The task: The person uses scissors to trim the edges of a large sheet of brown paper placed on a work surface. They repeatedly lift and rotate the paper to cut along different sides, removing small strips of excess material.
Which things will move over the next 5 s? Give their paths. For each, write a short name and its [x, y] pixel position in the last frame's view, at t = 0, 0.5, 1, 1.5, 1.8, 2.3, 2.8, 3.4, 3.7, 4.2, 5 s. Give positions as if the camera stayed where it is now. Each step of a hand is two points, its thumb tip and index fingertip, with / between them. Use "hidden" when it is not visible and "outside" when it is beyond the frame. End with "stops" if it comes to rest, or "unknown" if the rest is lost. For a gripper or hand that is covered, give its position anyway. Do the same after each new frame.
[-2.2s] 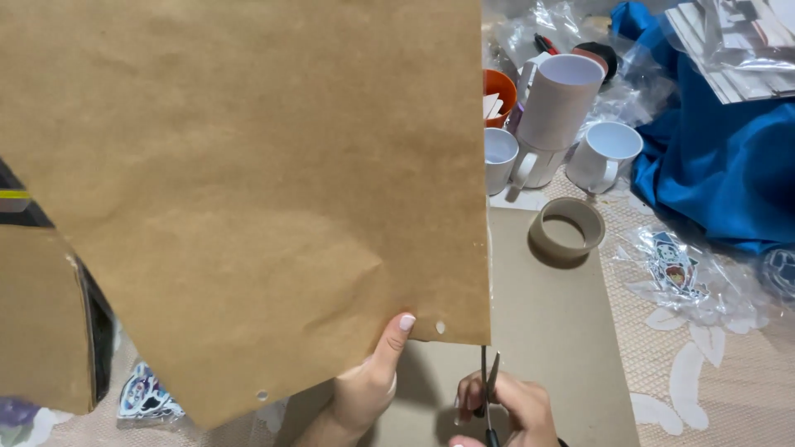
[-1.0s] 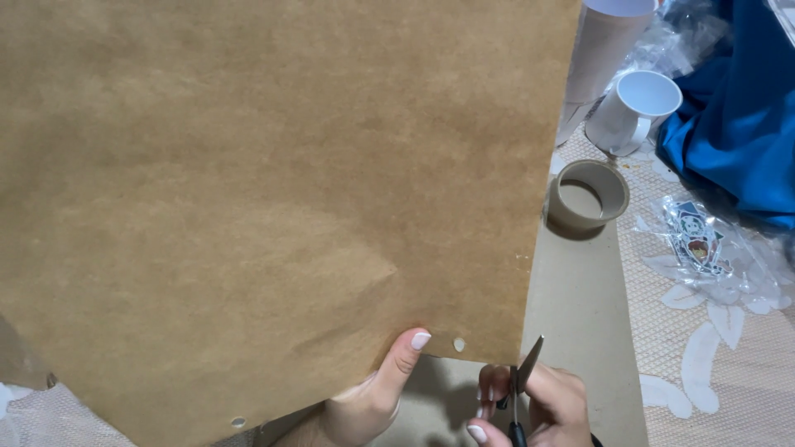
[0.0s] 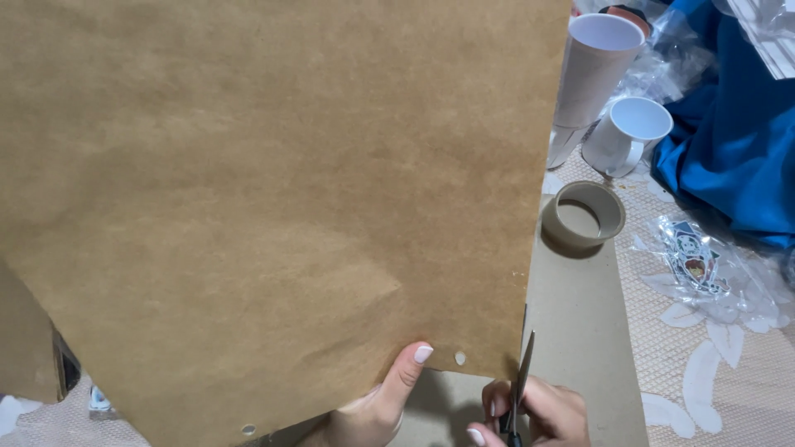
large brown paper sheet with two punched holes: [292, 174] [293, 173] [292, 173] [293, 174] [316, 176] [323, 177] [333, 176] [350, 173] [358, 176] [370, 177] [396, 178]
black-handled scissors: [513, 416] [513, 417] [513, 414] [516, 418] [519, 417] [521, 415] [526, 410] [531, 422] [535, 418] [542, 408] [548, 412]
left hand: [420, 345]/[415, 322] [420, 347]/[421, 322] [419, 345]/[416, 322] [419, 349]/[425, 321] [430, 361]/[426, 326] [431, 363]/[427, 328] [432, 366]/[425, 350] [435, 365]/[422, 328] [439, 368]/[426, 339] [442, 371]/[434, 345] [444, 375]/[427, 339]
right hand: [463, 426]/[498, 421] [464, 427]/[497, 422] [462, 419]/[499, 422] [471, 427]/[502, 424] [474, 415]/[499, 419] [474, 414]/[500, 419] [483, 407]/[490, 408] [483, 418]/[492, 404] [488, 410]/[498, 386] [499, 409]/[500, 397] [507, 407]/[511, 413]

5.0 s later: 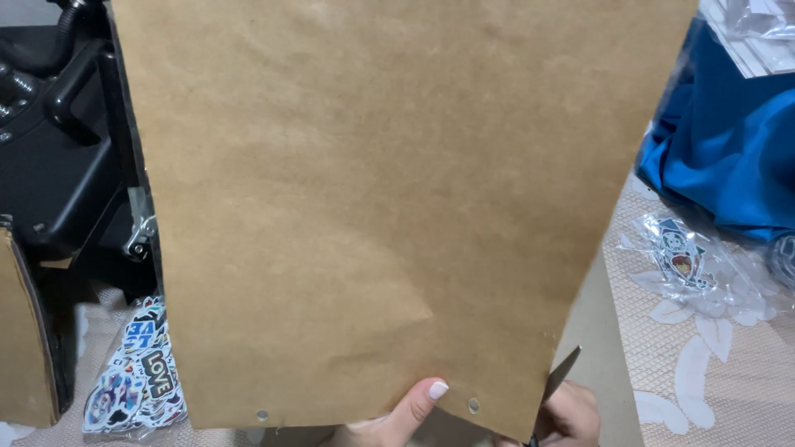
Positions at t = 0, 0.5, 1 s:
large brown paper sheet with two punched holes: [383, 189] [415, 188] [417, 190]
black-handled scissors: [540, 416] [562, 397] [569, 385]
left hand: [437, 383]/[420, 347] [448, 393]/[432, 360] [451, 395]/[433, 368]
right hand: [498, 413]/[504, 418] [507, 390]/[516, 382] [498, 375]/[520, 378]

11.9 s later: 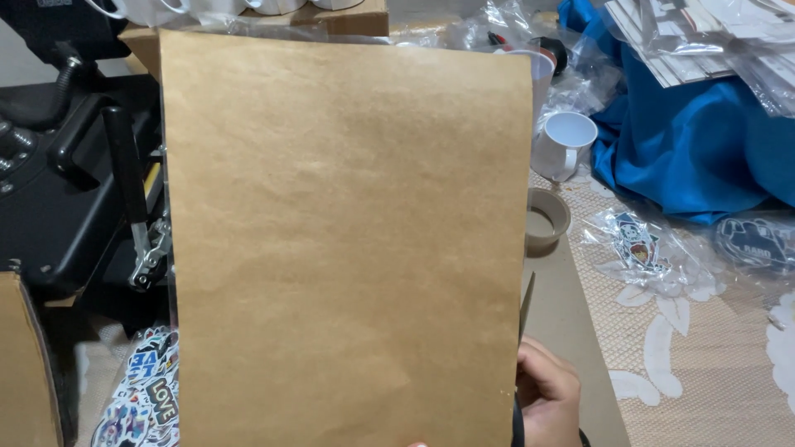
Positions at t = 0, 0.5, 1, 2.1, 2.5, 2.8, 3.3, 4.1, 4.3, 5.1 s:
large brown paper sheet with two punched holes: hidden hidden hidden [335, 184] [342, 184] [340, 186] [344, 186] [351, 186] [357, 187] [357, 187]
black-handled scissors: [518, 360] [518, 357] [518, 310] [494, 261] [495, 270] [499, 261] [500, 257] [505, 262] [511, 256] [513, 251]
right hand: [464, 374]/[486, 379] [460, 375]/[484, 382] [467, 339]/[489, 337] [440, 298]/[463, 285] [443, 300]/[469, 294] [444, 298]/[469, 284] [445, 295]/[472, 289] [455, 298]/[471, 272] [459, 282]/[474, 265] [458, 275]/[481, 265]

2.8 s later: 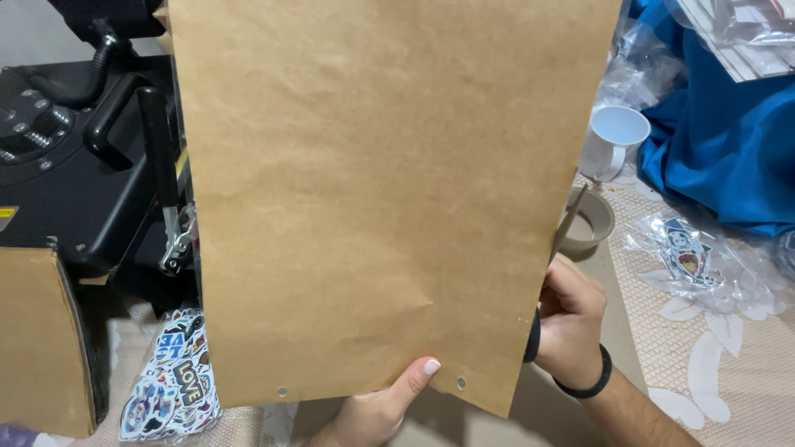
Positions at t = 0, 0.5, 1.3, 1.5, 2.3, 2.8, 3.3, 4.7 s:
large brown paper sheet with two punched holes: [379, 176] [383, 177] [390, 177] [395, 178] [394, 178] [424, 184] [428, 185] [446, 189]
black-handled scissors: [549, 266] [551, 261] [557, 267] [565, 261] [567, 254] [606, 240] [616, 233] [600, 291]
left hand: [429, 362]/[433, 333] [431, 362]/[436, 340] [432, 363]/[442, 369] [433, 365]/[436, 352] [431, 365]/[429, 338] stops
right hand: [486, 301]/[513, 288] [487, 298]/[516, 294] [500, 302]/[515, 275] [504, 285]/[520, 268] [502, 277]/[527, 268] [529, 264]/[554, 252] [544, 252]/[566, 258] [555, 242]/[579, 236]

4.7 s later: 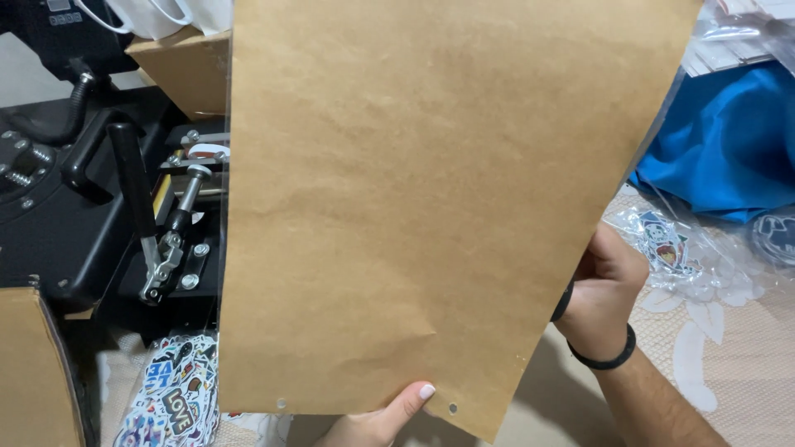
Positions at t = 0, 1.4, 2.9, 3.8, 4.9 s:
large brown paper sheet with two punched holes: [420, 201] [445, 213] [458, 202] [413, 363] [408, 352]
black-handled scissors: [565, 296] [606, 276] [757, 170] [643, 326] [643, 326]
left hand: [423, 386]/[413, 350] [433, 392]/[420, 374] [423, 388]/[416, 365] outside/[274, 433] outside/[396, 424]
right hand: [524, 249]/[546, 241] [561, 229]/[589, 233] [733, 160]/[720, 166] outside/[474, 402] [422, 355]/[417, 298]

